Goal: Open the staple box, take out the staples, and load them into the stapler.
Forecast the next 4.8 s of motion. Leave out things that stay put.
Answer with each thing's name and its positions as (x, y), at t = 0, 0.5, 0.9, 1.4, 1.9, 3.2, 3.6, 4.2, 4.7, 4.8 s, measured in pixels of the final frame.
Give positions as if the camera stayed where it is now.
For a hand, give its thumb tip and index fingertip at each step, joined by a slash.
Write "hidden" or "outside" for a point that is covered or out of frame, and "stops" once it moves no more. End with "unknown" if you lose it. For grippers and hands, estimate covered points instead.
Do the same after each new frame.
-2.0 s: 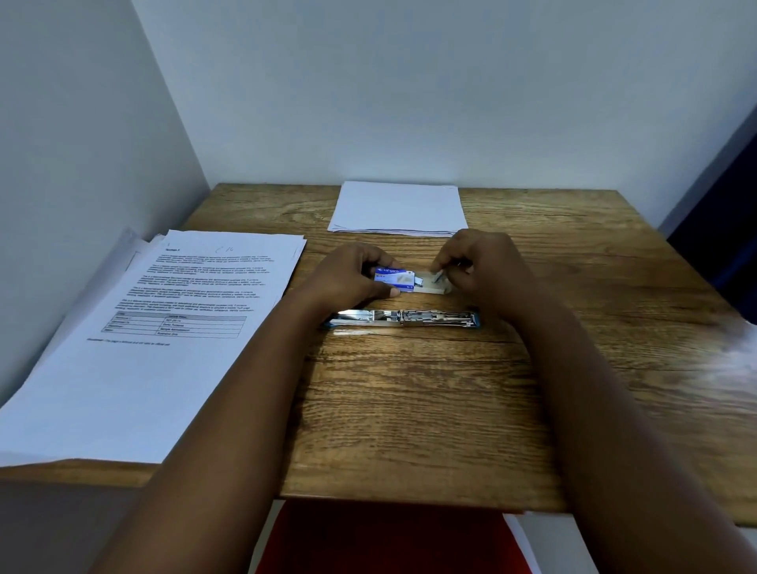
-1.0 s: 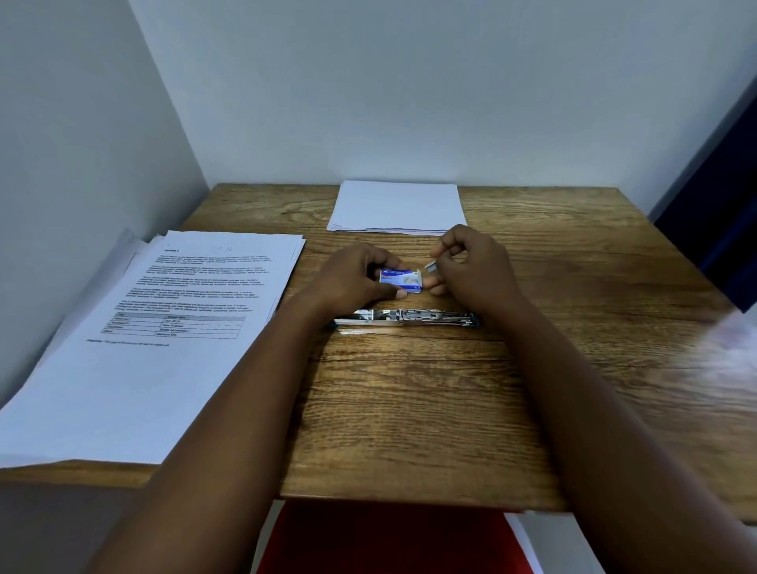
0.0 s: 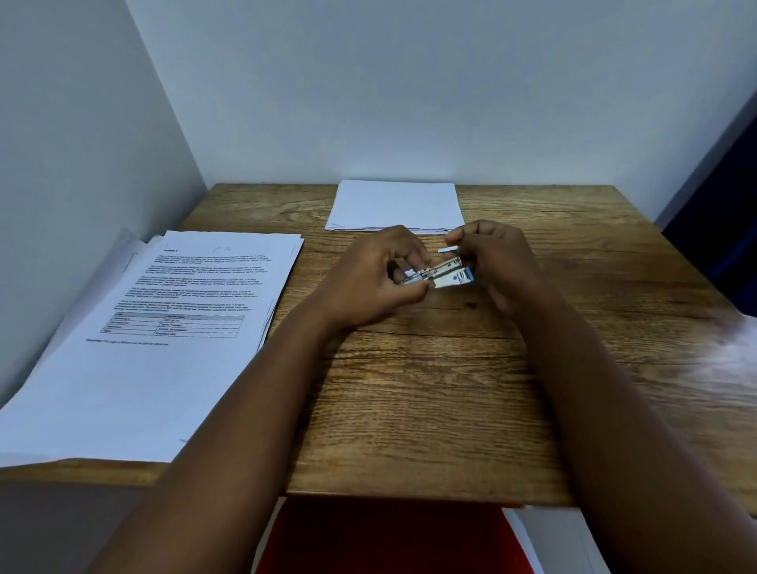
strip of staples: (448, 249) (438, 265) (429, 267) (432, 271) (448, 261) (413, 260) (412, 264) (414, 265) (404, 267) (404, 267)
metal stapler with blue tips: (431, 273) (406, 254) (410, 254) (402, 270) (415, 260) (394, 268) stops
left hand: (428, 286)/(424, 275) (419, 267)/(405, 250) (417, 241)/(403, 275) (405, 256)/(412, 280) (419, 278)/(412, 272) (404, 282)/(395, 264) stops
right hand: (461, 245)/(448, 242) (431, 231)/(430, 250) (425, 240)/(418, 252) (417, 247)/(423, 263) (437, 232)/(439, 252) (422, 262)/(422, 254) (423, 265)/(419, 258) (423, 269)/(422, 256) (424, 272)/(412, 262) (428, 268)/(412, 257)

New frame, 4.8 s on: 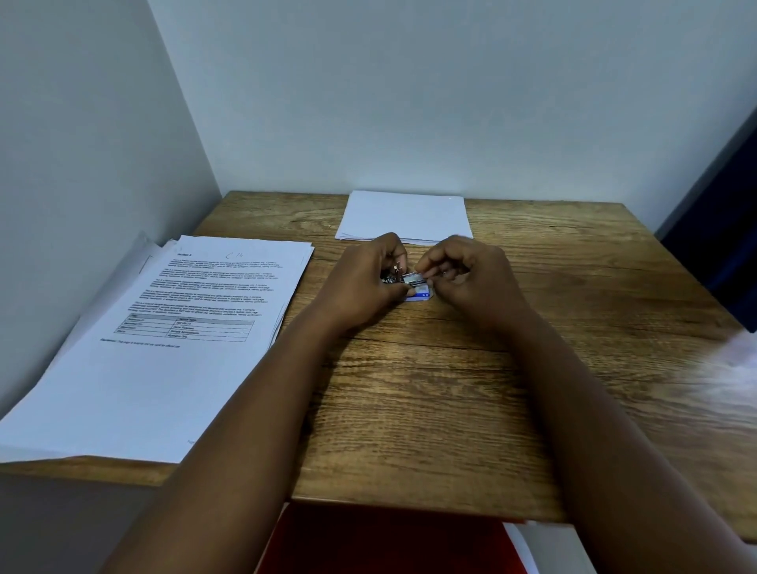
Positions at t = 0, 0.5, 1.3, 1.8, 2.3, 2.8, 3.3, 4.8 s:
metal stapler with blue tips: (400, 278) (409, 279) (418, 274) (417, 261) (417, 257) (412, 245) (413, 248) (428, 323)
left hand: (409, 292)/(402, 272) (412, 294)/(402, 270) (410, 290)/(408, 276) (410, 273)/(421, 258) (405, 269)/(410, 264) (368, 226)/(392, 233) (405, 262)/(394, 235) (360, 251)/(356, 247)
right hand: (436, 280)/(421, 269) (433, 289)/(404, 279) (459, 268)/(440, 250) (444, 269)/(432, 244) (440, 265)/(436, 242) (453, 250)/(451, 231) (435, 251)/(433, 239) (394, 263)/(394, 257)

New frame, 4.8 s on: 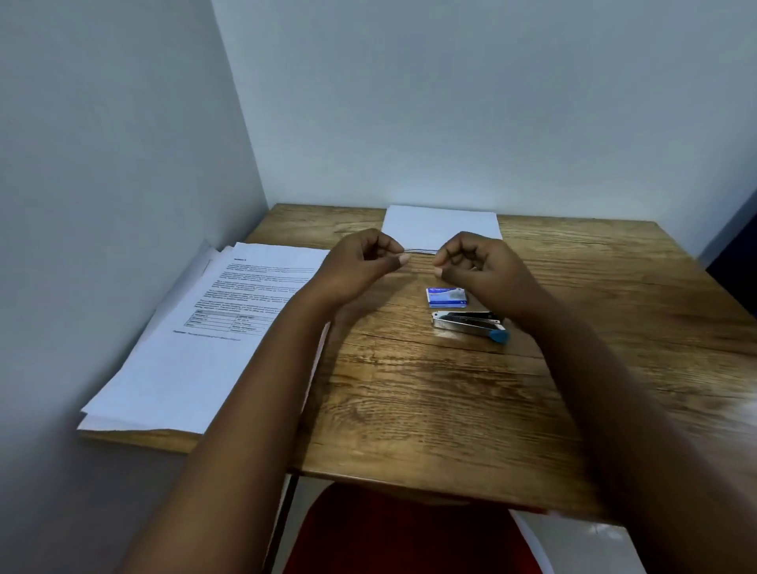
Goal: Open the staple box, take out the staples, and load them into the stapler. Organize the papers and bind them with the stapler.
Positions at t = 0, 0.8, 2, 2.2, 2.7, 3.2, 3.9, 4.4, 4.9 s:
printed white paper sheets: (228, 323) (263, 333) (308, 302) (287, 304) (302, 307) (406, 229) (450, 251) (441, 285) (444, 286)
left hand: (405, 260)/(400, 256) (269, 300)/(231, 266) (272, 272)/(248, 253) (250, 264)/(222, 268) (198, 296)/(189, 264) (342, 211)/(353, 222) (371, 253)/(368, 248) (373, 240)/(388, 242) (382, 252)/(384, 244)
right hand: (437, 271)/(437, 266) (293, 313)/(316, 273) (361, 281)/(390, 252) (358, 290)/(377, 255) (372, 291)/(383, 252) (472, 233)/(476, 217) (506, 254)/(506, 236) (523, 273)/(515, 262) (519, 260)/(511, 255)

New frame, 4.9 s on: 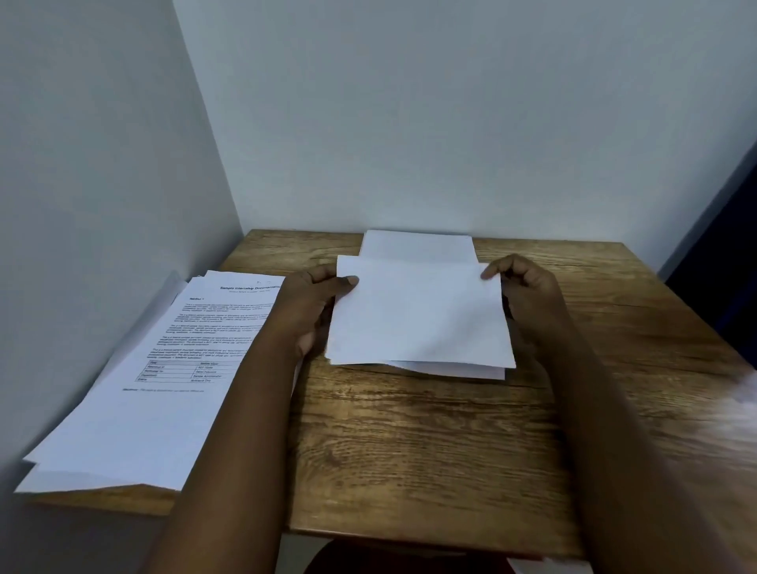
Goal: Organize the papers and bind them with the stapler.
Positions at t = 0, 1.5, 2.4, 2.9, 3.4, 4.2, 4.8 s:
printed white paper sheets: (421, 315) (423, 299) (421, 303) (422, 313) (410, 321) (445, 273) (449, 259)
left hand: (357, 281)/(359, 272) (357, 282)/(349, 254) (352, 271)/(355, 254) (456, 241)/(455, 245) (445, 255)/(430, 263) (331, 253)/(334, 248) (364, 235)/(382, 262)
right hand: (495, 287)/(486, 282) (480, 280)/(482, 261) (475, 285)/(473, 252) (462, 285)/(458, 249) (459, 289)/(454, 254) (504, 266)/(510, 229) (510, 266)/(513, 265)

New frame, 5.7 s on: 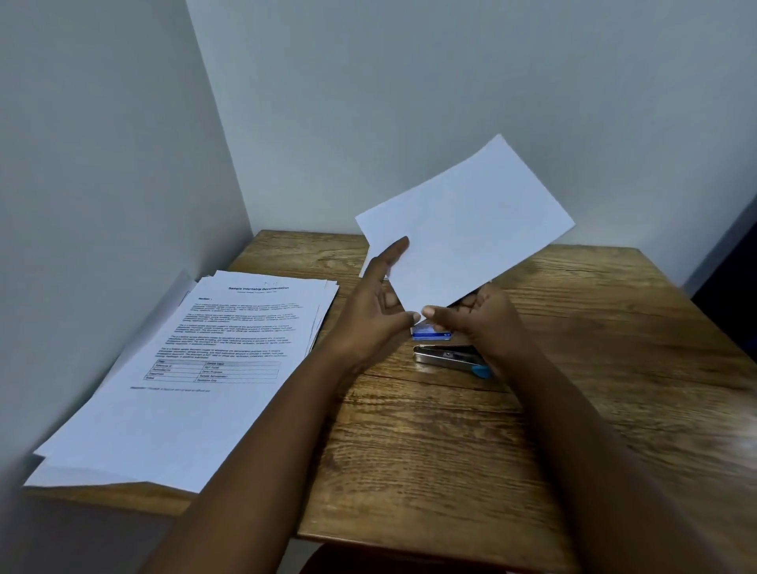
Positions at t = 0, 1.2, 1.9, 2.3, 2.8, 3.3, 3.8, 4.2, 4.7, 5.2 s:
metal stapler with blue tips: (452, 359) (452, 359) (453, 310) (436, 293) (423, 298) (428, 296) (422, 297) (417, 302) (469, 276) (511, 280)
printed white paper sheets: (464, 228) (423, 233) (405, 217) (397, 211) (398, 214) (396, 215) (387, 221) (393, 234) (380, 251) (436, 279)
left hand: (416, 319)/(409, 245) (389, 311)/(391, 241) (383, 296)/(368, 233) (383, 288)/(358, 231) (393, 287)/(363, 233) (390, 285)/(360, 232) (400, 279)/(358, 234) (398, 291)/(366, 243) (368, 267)/(371, 242) (398, 275)/(397, 265)
right hand: (427, 309)/(437, 291) (495, 273)/(495, 275) (454, 287)/(463, 299) (452, 284)/(443, 289) (436, 290)/(430, 290) (438, 293)/(440, 296) (433, 292)/(457, 300) (425, 300)/(454, 306) (482, 260)/(461, 263) (477, 287)/(485, 270)

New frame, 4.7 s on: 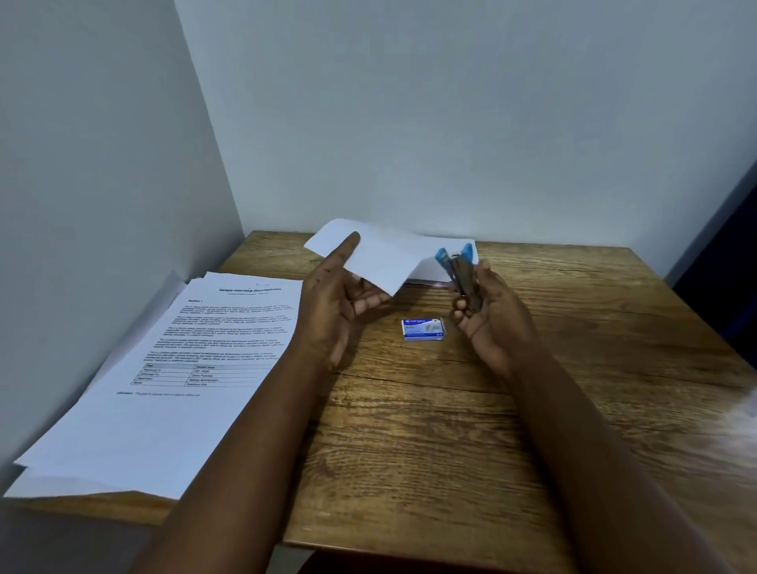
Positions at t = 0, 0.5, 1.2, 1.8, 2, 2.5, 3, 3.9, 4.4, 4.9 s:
metal stapler with blue tips: (462, 277) (504, 281) (487, 294) (501, 297) (484, 302) (499, 295) (502, 281) (426, 307) (428, 313) (427, 314)
printed white paper sheets: (373, 252) (429, 280) (406, 277) (427, 255) (432, 246) (426, 255) (371, 245) (363, 241) (365, 241) (373, 239)
left hand: (361, 268)/(364, 243) (391, 276)/(391, 266) (367, 264)/(362, 284) (349, 245)/(358, 250) (359, 264)/(335, 236) (381, 290)/(383, 271) (385, 290)/(369, 240) (382, 282)/(362, 237) (388, 285)/(369, 236) (393, 287)/(376, 237)
right hand: (475, 261)/(455, 263) (471, 288)/(479, 270) (486, 289)/(477, 271) (490, 261)/(488, 259) (471, 275)/(468, 262) (487, 270)/(480, 252) (466, 294)/(460, 284) (432, 273)/(401, 317) (419, 282)/(404, 312) (418, 289)/(403, 303)

